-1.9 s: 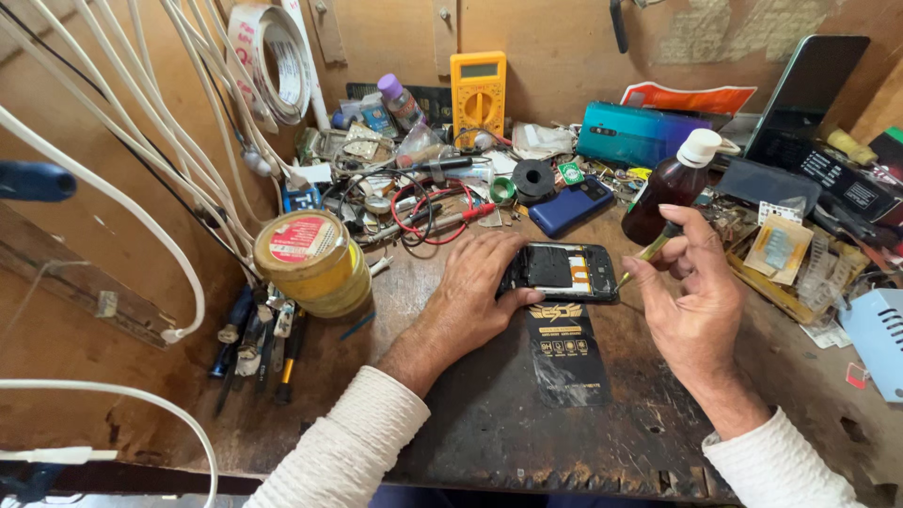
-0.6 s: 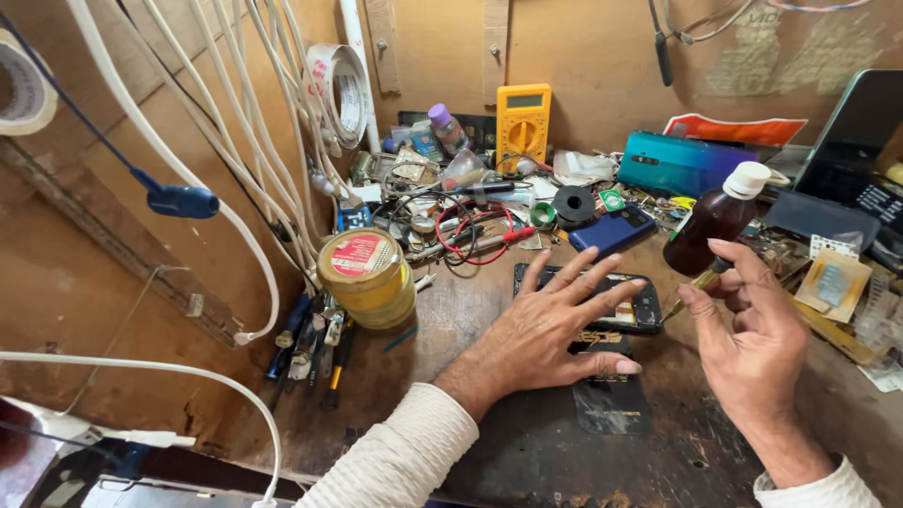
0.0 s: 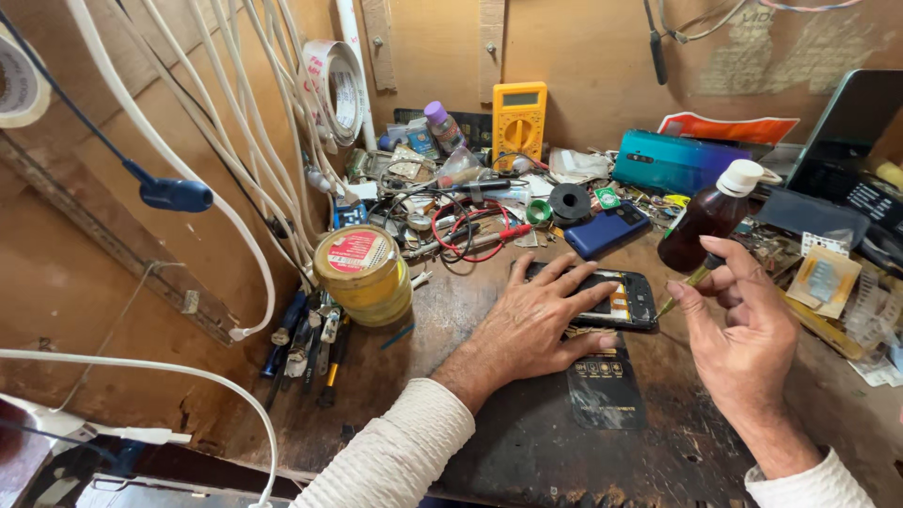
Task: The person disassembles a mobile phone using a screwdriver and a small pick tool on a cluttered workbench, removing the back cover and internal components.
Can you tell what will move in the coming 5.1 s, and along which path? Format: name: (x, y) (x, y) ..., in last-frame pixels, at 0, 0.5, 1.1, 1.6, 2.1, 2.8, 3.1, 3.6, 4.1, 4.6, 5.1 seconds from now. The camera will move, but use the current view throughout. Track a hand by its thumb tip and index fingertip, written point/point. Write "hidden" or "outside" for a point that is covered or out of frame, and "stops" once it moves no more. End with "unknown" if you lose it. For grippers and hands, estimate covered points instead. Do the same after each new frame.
small yellow-green screwdriver: (690, 282) (703, 285) (704, 285) (698, 283) (719, 277) (691, 317) (684, 318) (677, 319) (726, 318) (726, 319) (724, 328)
left hand: (613, 345)/(611, 284) (595, 323)/(580, 250) (592, 328)/(584, 255) (589, 330)/(584, 257) (590, 329)/(586, 259) (589, 329)/(585, 262) (591, 329)/(583, 263) (589, 330)/(582, 264) (586, 338)/(584, 265) stops
right hand: (675, 287)/(709, 234) (706, 277)/(726, 236) (703, 274)/(718, 237) (692, 286)/(712, 237) (715, 280)/(750, 226) (669, 322)/(695, 324) (667, 327)/(679, 321) (672, 330)/(685, 321) (698, 321)/(709, 321) (699, 322)/(713, 319) (710, 338)/(705, 328)

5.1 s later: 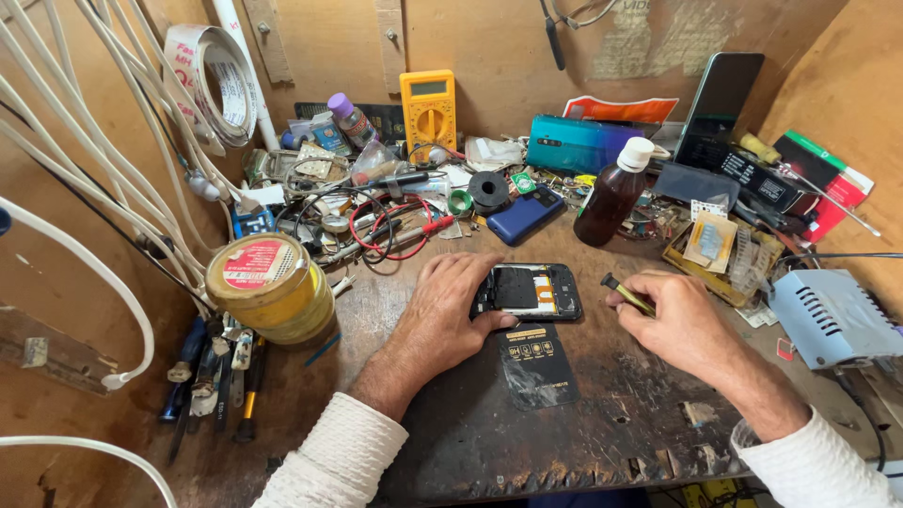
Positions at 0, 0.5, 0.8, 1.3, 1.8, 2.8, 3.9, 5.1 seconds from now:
small yellow-green screwdriver: (631, 296) (625, 247) (594, 252) (586, 256) (581, 257) stops
right hand: (620, 308)/(615, 298) (622, 246)/(621, 231) (591, 254)/(619, 207) (580, 261)/(602, 214) (572, 262)/(593, 213) (580, 238)/(587, 203) (591, 247)/(592, 205) (582, 243)/(589, 202)

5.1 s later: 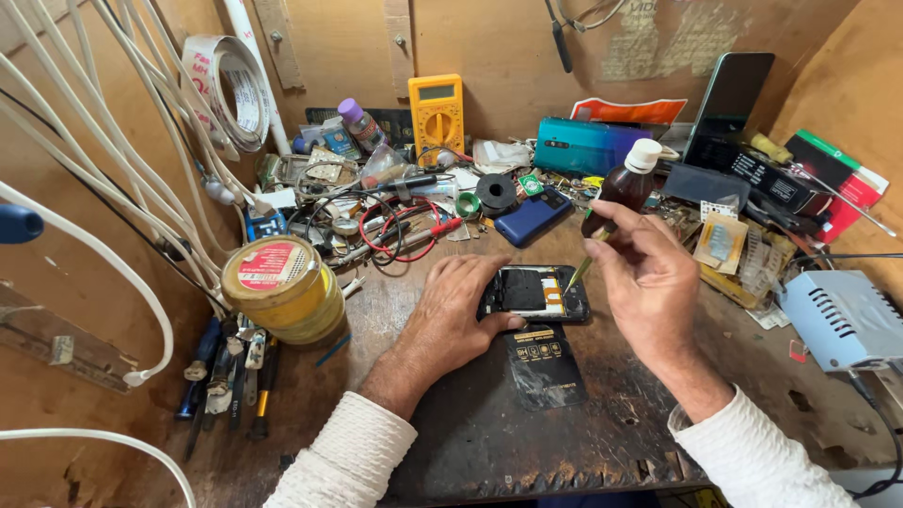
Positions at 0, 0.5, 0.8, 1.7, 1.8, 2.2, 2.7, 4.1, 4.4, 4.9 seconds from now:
small yellow-green screwdriver: (586, 261) (595, 255) (621, 239) (576, 282) (575, 281) (624, 280) (634, 284) (600, 251) stops
right hand: (588, 244)/(596, 203) (600, 248)/(613, 195) (613, 244)/(626, 192) (567, 292)/(581, 288) (569, 293)/(586, 290) (606, 289)/(623, 293) (616, 291)/(624, 285) (586, 252)/(616, 205) (584, 251)/(604, 204) (585, 255)/(603, 205)

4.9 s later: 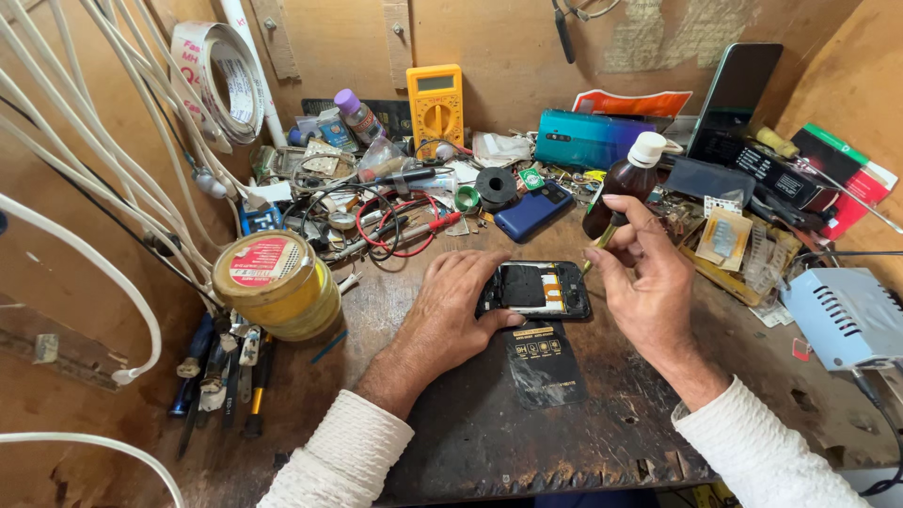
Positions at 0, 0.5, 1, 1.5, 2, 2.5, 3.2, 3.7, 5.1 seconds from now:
small yellow-green screwdriver: (601, 243) (605, 241) (605, 244) (607, 244) (604, 239) (611, 240) (608, 236) (610, 240) (636, 228)
left hand: (515, 323)/(504, 253) (515, 322)/(506, 256) (521, 322)/(510, 258) (522, 324)/(507, 256) (519, 324)/(507, 255) (519, 324)/(507, 257) (523, 317)/(507, 256) (524, 306)/(507, 255) (499, 254)/(499, 236)
right hand: (588, 250)/(607, 199) (612, 241)/(618, 195) (598, 243)/(609, 201) (611, 228)/(612, 191) (588, 237)/(606, 192) (620, 229)/(624, 184) (605, 240)/(616, 192) (600, 227)/(612, 192) (640, 224)/(663, 171)

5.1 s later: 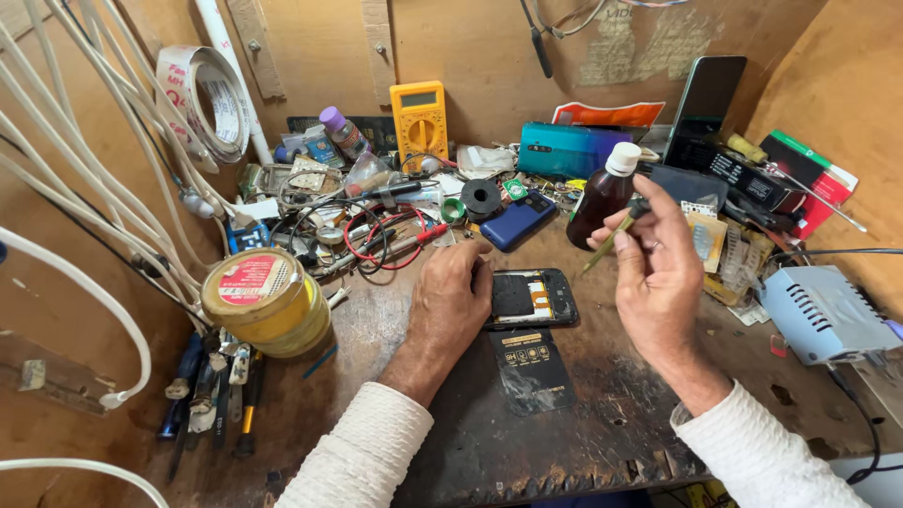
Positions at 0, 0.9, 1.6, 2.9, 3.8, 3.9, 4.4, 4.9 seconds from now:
small yellow-green screwdriver: (614, 237) (574, 272) (561, 272) (649, 261) (654, 208) (654, 207) (691, 182) (679, 196)
left hand: (484, 266)/(484, 248) (534, 320)/(517, 258) (534, 320)/(515, 257) (534, 324)/(514, 262) stops
right hand: (617, 233)/(636, 183) (570, 288)/(573, 279) (565, 288)/(578, 277) (623, 276)/(626, 274) (635, 227)/(646, 221) (636, 225)/(646, 220) (672, 186)/(680, 181) (649, 205)/(660, 204)

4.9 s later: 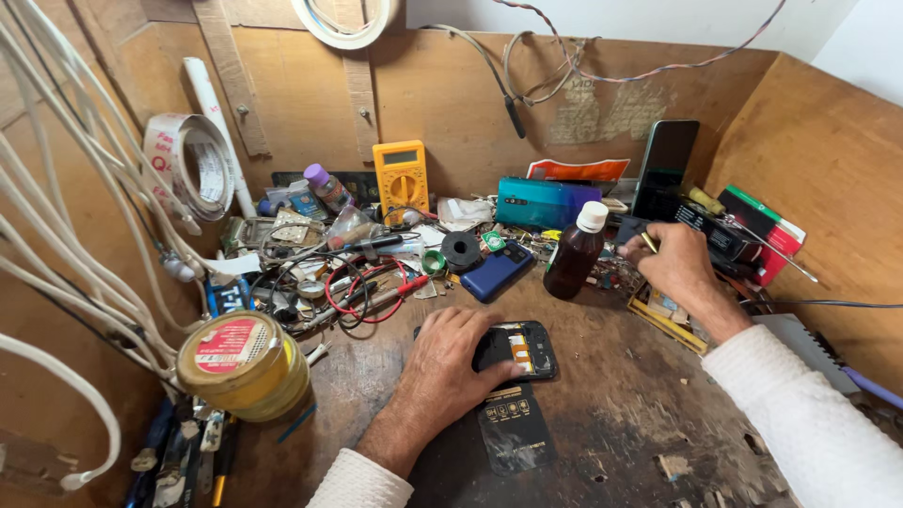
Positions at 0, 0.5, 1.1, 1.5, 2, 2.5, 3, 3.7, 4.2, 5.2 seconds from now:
small yellow-green screwdriver: (649, 243) (646, 264) (642, 253) (610, 253) (624, 250) hidden hidden hidden (677, 239) (604, 254)
brown bottle with white cap: (576, 254) (576, 254) (576, 254) (577, 253) (589, 250) (574, 257) (576, 253) (524, 240) stops
dark blue phone: (497, 271) (497, 271) (497, 271) (508, 265) (503, 264) (480, 207) (462, 204) (467, 204) stops
left hand: (517, 372)/(498, 318) (479, 329)/(479, 326) (471, 309)/(467, 287) (499, 295)/(486, 274) (495, 295)/(480, 280) (479, 225)/(464, 202) (449, 214)/(440, 216) (439, 220)/(443, 189) (529, 268)/(537, 257) (547, 328)/(561, 303)
right hand: (622, 251)/(632, 250) (617, 266)/(636, 279) (587, 276)/(620, 241) (558, 267)/(590, 233) (568, 262)/(602, 232) (554, 270)/(588, 240) (554, 270)/(586, 238) (490, 274)/(530, 231) (645, 254)/(651, 256) (583, 264)/(586, 256)

